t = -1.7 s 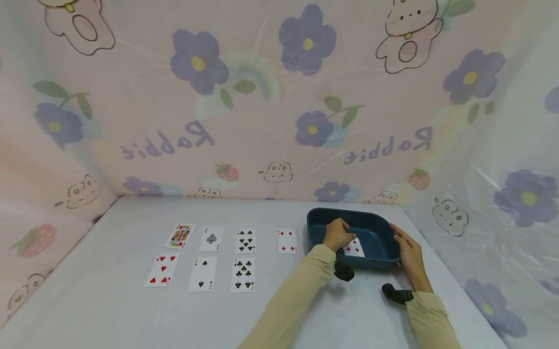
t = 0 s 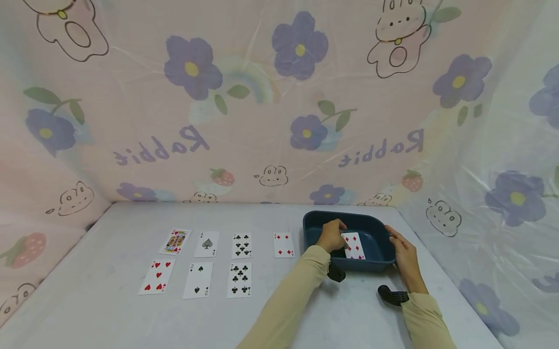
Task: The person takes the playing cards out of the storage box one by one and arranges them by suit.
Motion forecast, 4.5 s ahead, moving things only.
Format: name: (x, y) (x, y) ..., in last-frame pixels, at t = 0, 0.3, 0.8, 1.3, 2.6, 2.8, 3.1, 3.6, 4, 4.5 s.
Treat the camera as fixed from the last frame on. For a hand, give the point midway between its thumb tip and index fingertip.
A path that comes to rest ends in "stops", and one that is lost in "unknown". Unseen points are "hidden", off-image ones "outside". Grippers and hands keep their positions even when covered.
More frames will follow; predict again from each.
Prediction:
six of diamonds playing card: (353, 246) (352, 245) (352, 240) (351, 234) (322, 224) (314, 225) (304, 231) (290, 252) (286, 267) (285, 279)
left hand: (350, 240) (350, 238) (348, 232) (347, 223) (315, 212) (307, 214) (296, 220) (283, 240) (279, 254) (280, 267)

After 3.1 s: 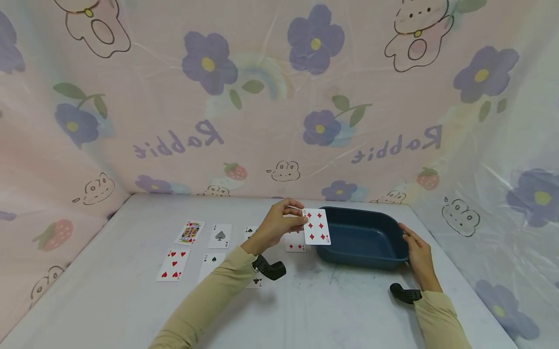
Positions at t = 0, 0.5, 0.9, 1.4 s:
six of diamonds playing card: (316, 226) (301, 247) (298, 261) (296, 272)
left hand: (308, 216) (294, 235) (291, 249) (292, 261)

